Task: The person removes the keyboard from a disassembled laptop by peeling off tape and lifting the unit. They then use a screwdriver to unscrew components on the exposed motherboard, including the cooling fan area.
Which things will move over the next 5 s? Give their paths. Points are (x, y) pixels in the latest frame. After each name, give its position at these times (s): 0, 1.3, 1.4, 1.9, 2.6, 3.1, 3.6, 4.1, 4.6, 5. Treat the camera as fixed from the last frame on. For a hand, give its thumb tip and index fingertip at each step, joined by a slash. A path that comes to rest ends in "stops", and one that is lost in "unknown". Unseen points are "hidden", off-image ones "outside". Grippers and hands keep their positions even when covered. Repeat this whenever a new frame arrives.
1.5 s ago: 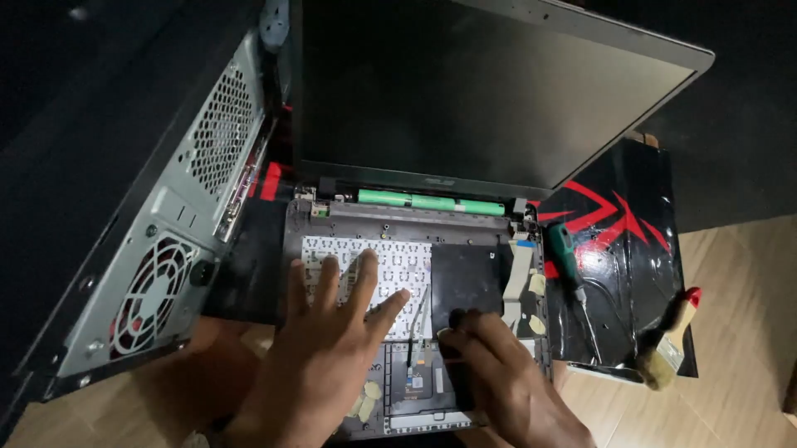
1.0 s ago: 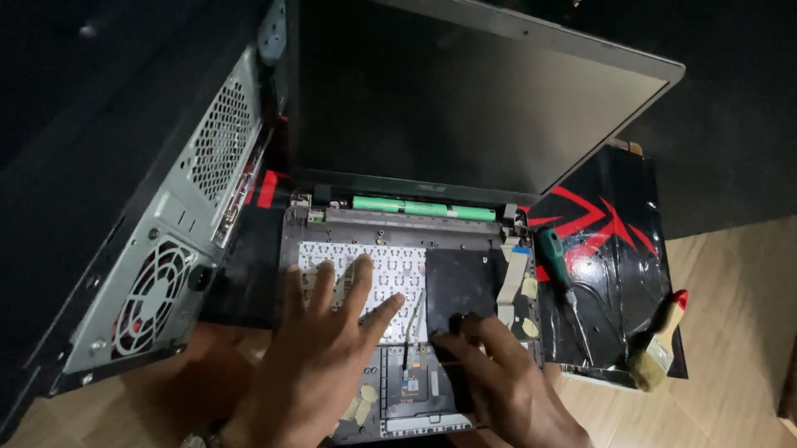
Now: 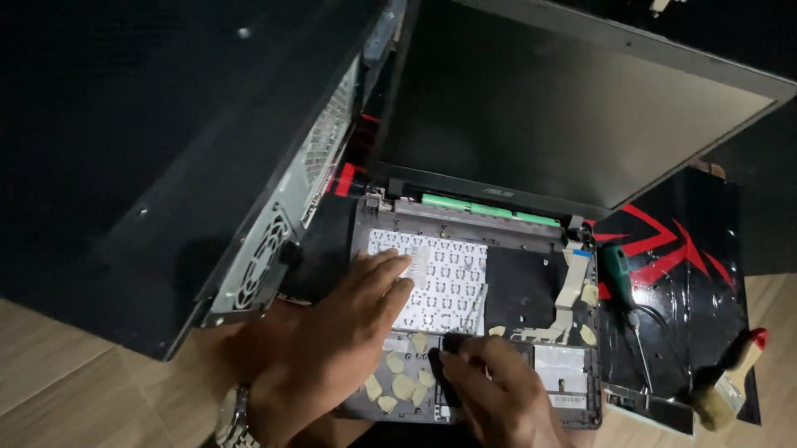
small beige tape piece: (420, 341) (405, 237) (407, 236) (406, 233) stops
small beige tape piece: (395, 362) (395, 362) (395, 362) (395, 362) (395, 362) (395, 362) (395, 362) (395, 362) (391, 359) (405, 308)
left hand: (372, 309)/(410, 279) (383, 309)/(397, 281) (387, 308)/(399, 272) (399, 298)/(412, 243) (390, 302)/(406, 237) (389, 307)/(398, 241) (383, 303)/(392, 248) (366, 285)/(387, 244) (370, 299)/(358, 254) (364, 296)/(347, 255)
right hand: (445, 384)/(447, 363) (409, 235)/(411, 229) (413, 236)/(413, 231) (410, 229)/(410, 229) (406, 227)/(424, 227) (407, 232)/(421, 235) (406, 235)/(440, 246) (397, 355)/(384, 330) (380, 358)/(368, 341) (407, 303)/(403, 310)

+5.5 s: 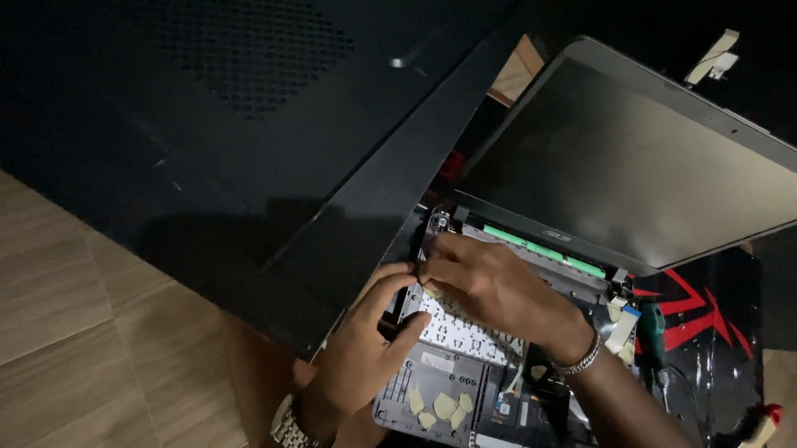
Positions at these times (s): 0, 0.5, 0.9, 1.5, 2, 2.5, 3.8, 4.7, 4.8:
small beige tape piece: (415, 401) (415, 401) (415, 401) (415, 401) (415, 401) (415, 401) hidden (427, 337) (428, 336)
right hand: (428, 284)/(427, 280) (426, 277)/(423, 272) (432, 290)/(444, 281) (435, 312)/(430, 292) (439, 313)/(424, 278) (456, 313)/(427, 291) (414, 396)/(430, 420) (427, 349)/(428, 342) (427, 355)/(426, 344)

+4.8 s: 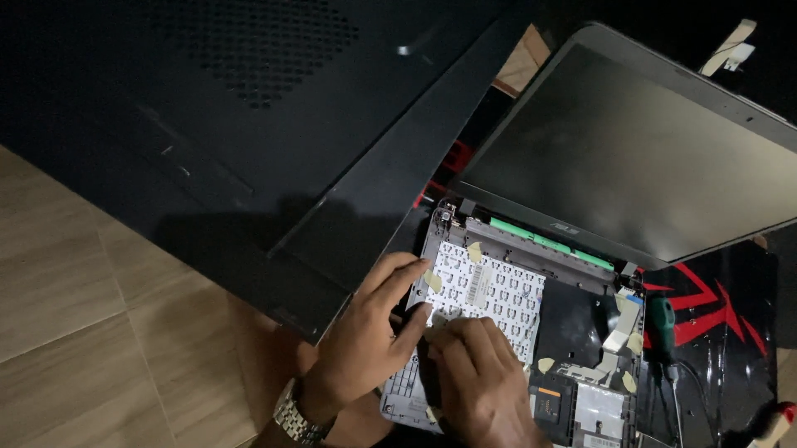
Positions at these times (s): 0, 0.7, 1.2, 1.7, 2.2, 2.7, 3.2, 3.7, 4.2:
small beige tape piece: (432, 414) (432, 414) (432, 414) (432, 414) (432, 414) (432, 414) (432, 414) (461, 397) (488, 382)
right hand: (433, 346)/(432, 336) (425, 349)/(434, 334) (440, 382)/(431, 338) (453, 363)/(429, 336) (456, 357)/(428, 338) (462, 363)/(442, 336) (452, 402)/(444, 386) (413, 439)/(414, 415) (493, 379)/(493, 380)

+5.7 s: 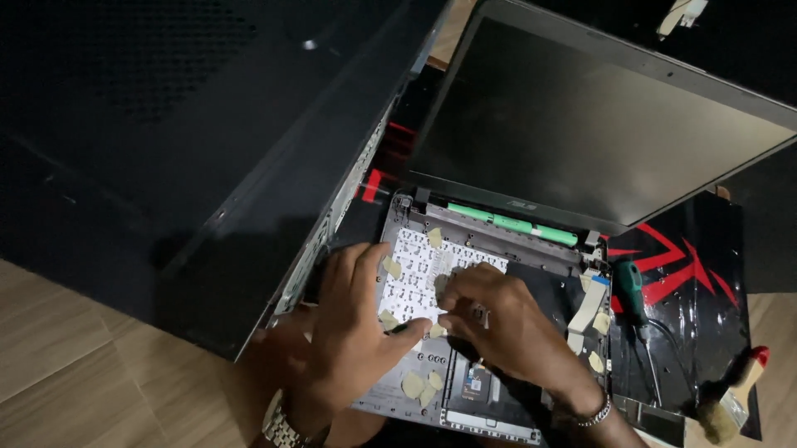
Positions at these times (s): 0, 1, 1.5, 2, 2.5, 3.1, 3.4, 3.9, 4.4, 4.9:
small beige tape piece: (435, 380) (435, 380) (435, 380) (435, 380) (476, 380) (525, 380) (494, 347) (479, 336) (474, 337) (484, 338)
left hand: (428, 324)/(391, 249) (422, 317)/(389, 246) (421, 319)/(388, 246) (422, 319)/(389, 246) (420, 318)/(388, 247) (423, 327)/(415, 263) (429, 350)/(449, 321) (444, 342)/(450, 318) (428, 341)/(444, 321) (435, 336)/(449, 321)
right hand: (441, 321)/(449, 318) (418, 336)/(448, 325) (419, 336)/(455, 332) (444, 376)/(435, 357) (429, 375)/(443, 374) (530, 378)/(527, 386) (501, 349)/(497, 341) (476, 332)/(486, 332) (477, 330)/(496, 316) (487, 333)/(503, 314)

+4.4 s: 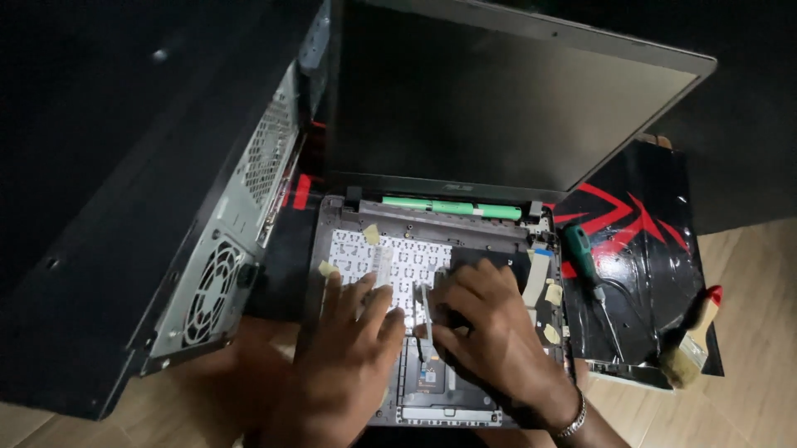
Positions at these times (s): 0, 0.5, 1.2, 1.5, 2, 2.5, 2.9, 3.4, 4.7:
left hand: (380, 341)/(395, 319) (386, 335)/(398, 317) (390, 335)/(397, 314) (392, 335)/(398, 312) (395, 338)/(399, 315) (350, 325)/(382, 301) (325, 321)/(371, 294) (307, 304)/(302, 280) (340, 316)/(331, 256)
right hand: (423, 323)/(439, 307) (432, 325)/(446, 303) (412, 325)/(437, 285) (415, 324)/(449, 276) (407, 325)/(443, 276) (468, 388)/(500, 336) (349, 431)/(338, 396) (337, 425)/(348, 412) (344, 235)/(349, 247)

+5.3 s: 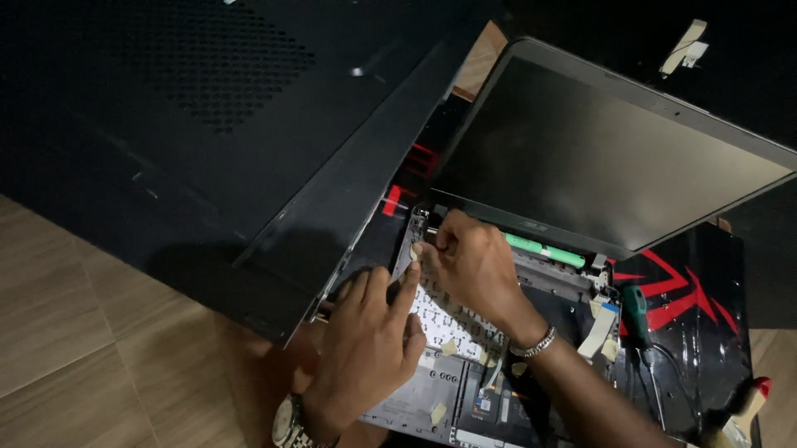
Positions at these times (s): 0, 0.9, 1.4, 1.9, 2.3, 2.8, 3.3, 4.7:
small beige tape piece: (437, 414) (437, 414) (437, 414) (437, 414) (437, 414) (437, 414) hidden (554, 306)
right hand: (419, 242)/(446, 251) (409, 246)/(460, 271) (423, 244)/(464, 266) (427, 246)/(464, 267) (432, 259)/(471, 276) (496, 431)/(506, 377) (441, 441)/(444, 421) (571, 309)/(565, 312)

